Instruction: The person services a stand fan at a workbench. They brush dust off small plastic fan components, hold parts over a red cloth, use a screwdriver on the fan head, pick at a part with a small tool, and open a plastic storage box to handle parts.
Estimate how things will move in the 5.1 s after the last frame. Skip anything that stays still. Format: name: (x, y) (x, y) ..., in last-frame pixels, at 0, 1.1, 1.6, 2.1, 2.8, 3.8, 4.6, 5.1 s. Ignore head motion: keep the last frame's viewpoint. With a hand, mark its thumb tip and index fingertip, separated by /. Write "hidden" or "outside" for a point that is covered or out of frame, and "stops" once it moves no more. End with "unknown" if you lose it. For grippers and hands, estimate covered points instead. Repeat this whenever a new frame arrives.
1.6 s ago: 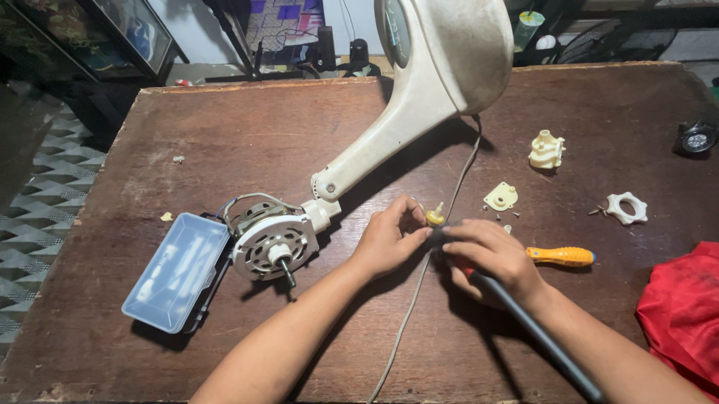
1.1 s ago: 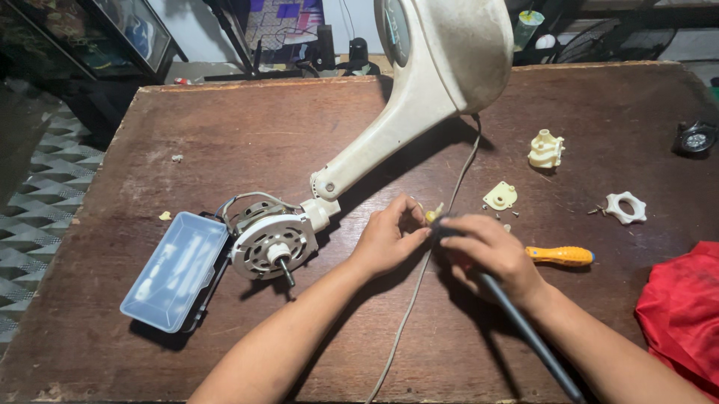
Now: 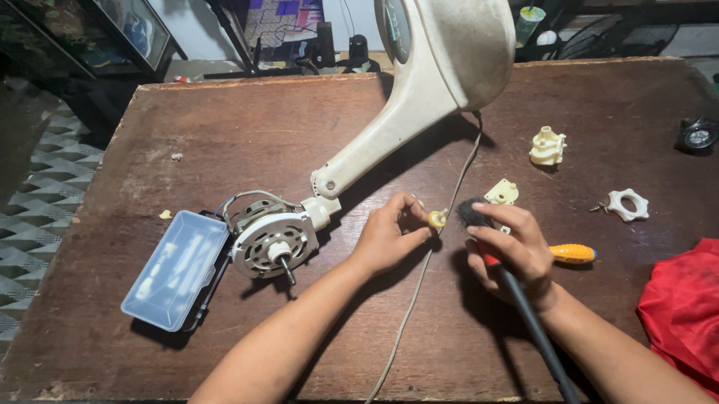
black brush with red collar: (512, 287) (520, 279) (539, 261) (556, 263) (568, 246) (555, 252) (528, 278) (530, 286)
thin white plastic shaft: (442, 215) (441, 221) (446, 228) (450, 232) (453, 227) (447, 215) (445, 214) (443, 208)
left hand: (430, 231)/(416, 216) (426, 229)/(432, 214) (431, 232)/(442, 216) (432, 237)/(445, 221) (434, 233)/(440, 215) (428, 227)/(431, 211) (425, 224)/(425, 212) (426, 223)/(423, 210)
right hand: (471, 249)/(477, 228) (474, 237)/(482, 214) (468, 245)/(471, 224) (481, 234)/(488, 216) (489, 224)/(495, 205) (484, 226)/(493, 205) (462, 250)/(466, 228) (470, 242)/(479, 222)

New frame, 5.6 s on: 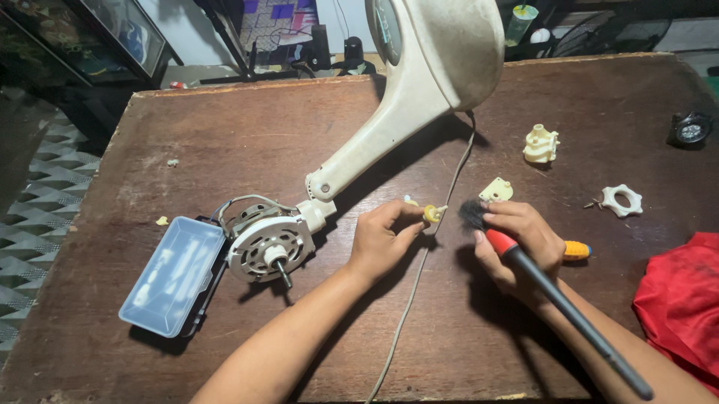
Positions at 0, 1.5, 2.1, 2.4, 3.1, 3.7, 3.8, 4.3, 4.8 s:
black brush with red collar: (541, 282) (477, 275) (441, 266) stops
small yellow plastic gear: (431, 214) (427, 212) (440, 222) (443, 225) (437, 225) (443, 222) (441, 221) (458, 214) (465, 211)
thin white plastic shaft: (439, 210) (432, 212) (445, 221) (438, 224) (433, 225) (439, 223) (436, 222) (434, 220) (392, 196)
left hand: (421, 224)/(420, 213) (417, 220)/(409, 204) (427, 230)/(425, 214) (433, 234)/(431, 216) (425, 232)/(428, 213) (432, 228)/(433, 215) (429, 226)/(431, 214) (423, 228)/(422, 213) (390, 206)/(387, 194)
right hand: (478, 233)/(492, 216) (466, 227)/(464, 204) (456, 242)/(460, 201) (449, 240)/(448, 214) (455, 228)/(453, 219) (455, 225)/(452, 216) (453, 225)/(452, 211) (460, 225)/(463, 204) (463, 222)/(471, 200)

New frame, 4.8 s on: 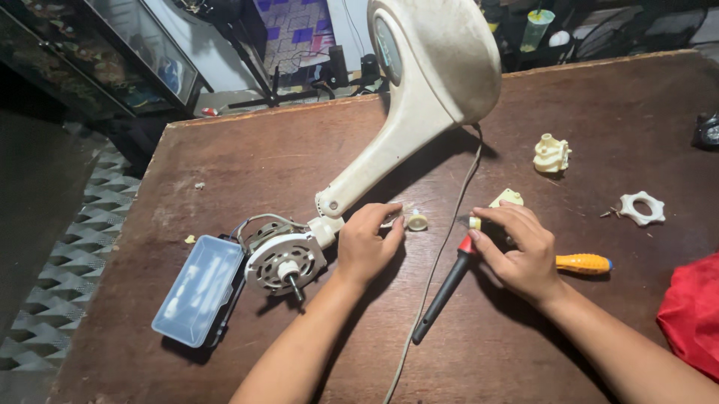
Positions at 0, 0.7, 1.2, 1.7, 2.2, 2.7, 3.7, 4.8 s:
small yellow plastic gear: (475, 223) (472, 225) (466, 228) (465, 230) (449, 240) (443, 243) (451, 244) (451, 244)
thin white plastic shaft: (402, 210) (404, 214) (404, 213) (408, 213) (409, 214) (413, 205) (442, 234) (464, 230)
left hand: (401, 220)/(397, 208) (400, 225)/(397, 216) (400, 225)/(397, 218) (402, 224)/(401, 215) (402, 223)/(399, 218) (402, 219)/(401, 210) (429, 241)/(433, 234) (405, 231)/(403, 223)
right hand: (474, 234)/(480, 212) (472, 237)/(478, 217) (467, 241)/(469, 219) (465, 244)/(469, 222) (450, 253)/(449, 231) (445, 255)/(441, 233) (443, 251)/(446, 234) (460, 238)/(467, 224)

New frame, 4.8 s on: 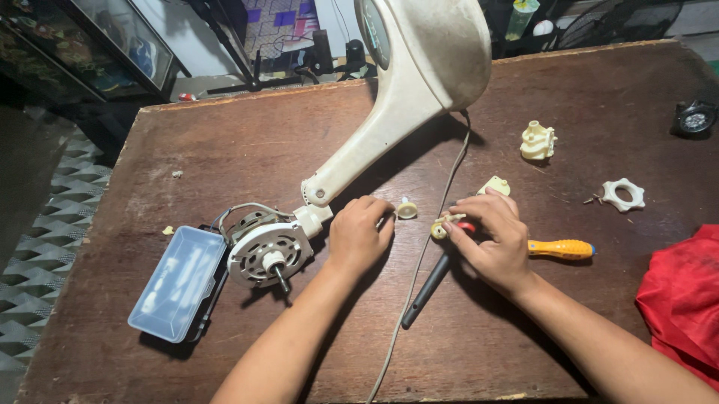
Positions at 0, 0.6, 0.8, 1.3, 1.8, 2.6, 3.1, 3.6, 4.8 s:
black brush with red collar: (444, 263) (444, 263) (444, 263) (444, 263) (444, 263) (444, 263) (444, 263) (444, 263) (534, 251)
thin white plastic shaft: (452, 218) (564, 161) outside (703, 281) (629, 260) (490, 221) (475, 201) (445, 194) (418, 199)
red cloth: (683, 301) (683, 301) (683, 301) (671, 305) (673, 312) (456, 284) (428, 278) (398, 302) (398, 302)
left hand: (392, 219)/(390, 212) (441, 250)/(447, 229) (502, 304)/(525, 280) (651, 277)/(650, 271) (647, 329)/(633, 265) (445, 270)/(431, 234) (432, 237)/(417, 209) (445, 224)/(435, 195) (411, 216)/(408, 208)
right hand: (448, 226)/(455, 212) (569, 166)/(569, 163) outside (687, 270)/(701, 271) (709, 263)/(702, 266) (475, 216)/(474, 209) (464, 199)/(467, 187) (460, 196)/(455, 182) (493, 222)/(496, 191)

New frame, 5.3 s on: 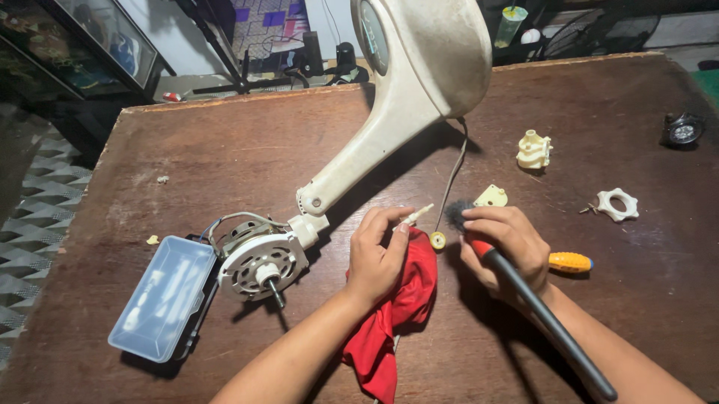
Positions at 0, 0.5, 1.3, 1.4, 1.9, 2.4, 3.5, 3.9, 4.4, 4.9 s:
black brush with red collar: (521, 288) (510, 287) (495, 300) (486, 305) (489, 307) (498, 294) (494, 288) (498, 281) (503, 297) (490, 305)
thin white plastic shaft: (417, 214) (425, 222) (429, 228) (423, 229) (430, 226) (432, 224) (426, 229) (420, 225) (416, 230) (420, 233)
left hand: (404, 225)/(409, 211) (420, 234)/(417, 219) (424, 238)/(421, 228) (421, 238)/(418, 228) (422, 237)/(421, 227) (423, 237)/(420, 225) (422, 235)/(420, 224) (421, 233)/(419, 222) (424, 234)/(419, 229) (429, 238)/(424, 230)
right hand: (463, 241)/(470, 224) (453, 246)/(459, 227) (448, 243)/(457, 230) (447, 244)/(453, 230) (443, 245)/(452, 235) (449, 241)/(455, 227) (448, 236)/(453, 229) (446, 239)/(456, 221) (444, 235)/(461, 226) (445, 239)/(456, 232)

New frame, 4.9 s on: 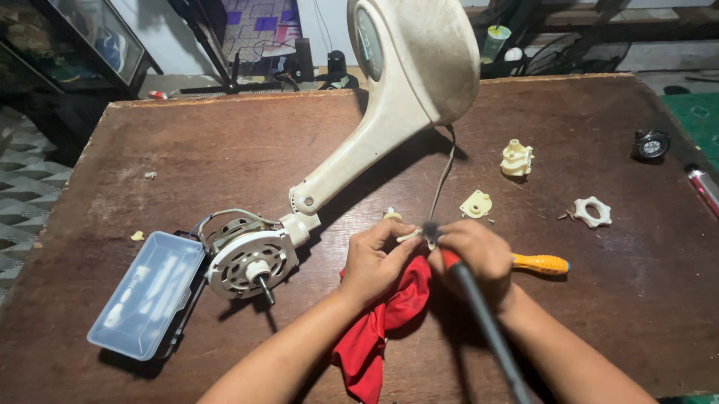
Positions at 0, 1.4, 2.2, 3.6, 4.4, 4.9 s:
black brush with red collar: (476, 303) (494, 300) (497, 273) (449, 294) (470, 302) (476, 307)
right hand: (433, 241)/(444, 234) (429, 242)/(443, 231) (436, 230)/(455, 224) (430, 240)/(437, 231) stops

